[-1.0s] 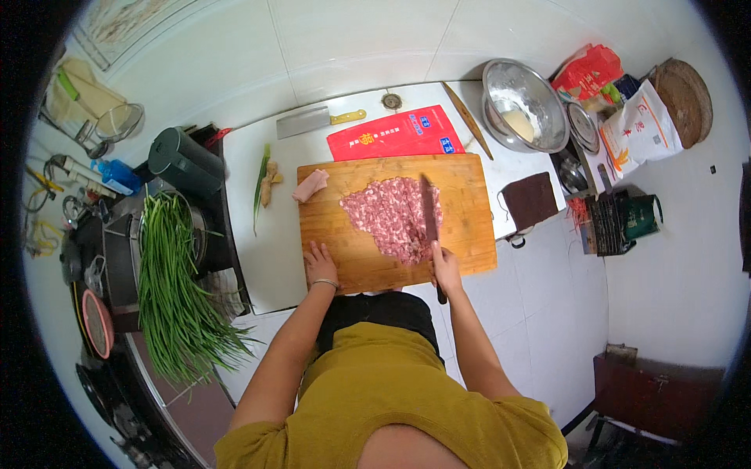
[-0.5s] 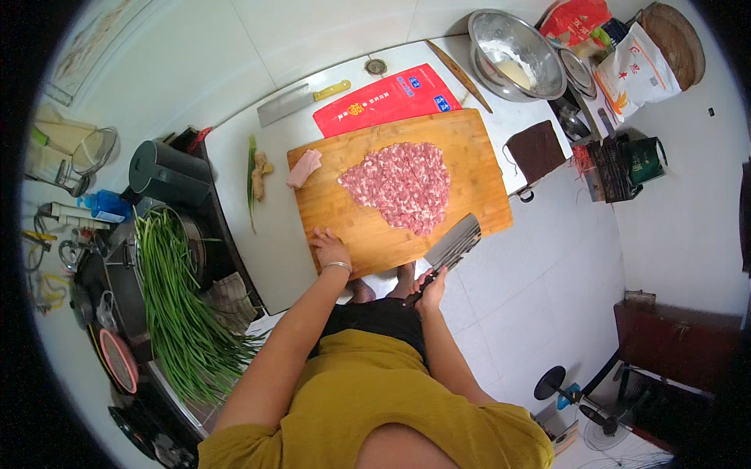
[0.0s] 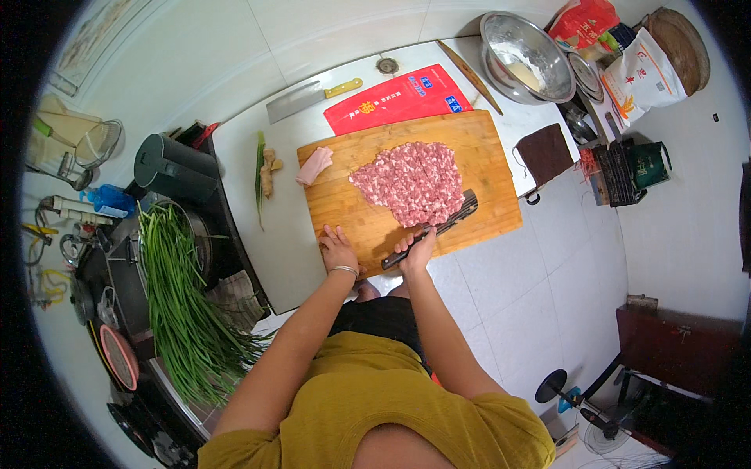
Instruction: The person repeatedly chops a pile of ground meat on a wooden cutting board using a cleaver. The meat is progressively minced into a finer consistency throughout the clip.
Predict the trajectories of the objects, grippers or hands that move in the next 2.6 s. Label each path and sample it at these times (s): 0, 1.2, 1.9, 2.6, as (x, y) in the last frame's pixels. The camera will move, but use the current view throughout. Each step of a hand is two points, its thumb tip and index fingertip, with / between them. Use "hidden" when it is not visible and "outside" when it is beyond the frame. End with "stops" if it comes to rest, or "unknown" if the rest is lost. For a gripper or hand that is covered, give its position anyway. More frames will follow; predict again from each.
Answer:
black-handled cleaver: (446, 220) (466, 159) (433, 170) (402, 193)
left hand: (361, 270)/(337, 228) (360, 268)/(335, 227) (438, 223)/(423, 214) (394, 222)/(384, 221)
right hand: (436, 229)/(419, 235) (457, 192)/(461, 198) (436, 192)/(430, 204) (440, 235)/(453, 208)

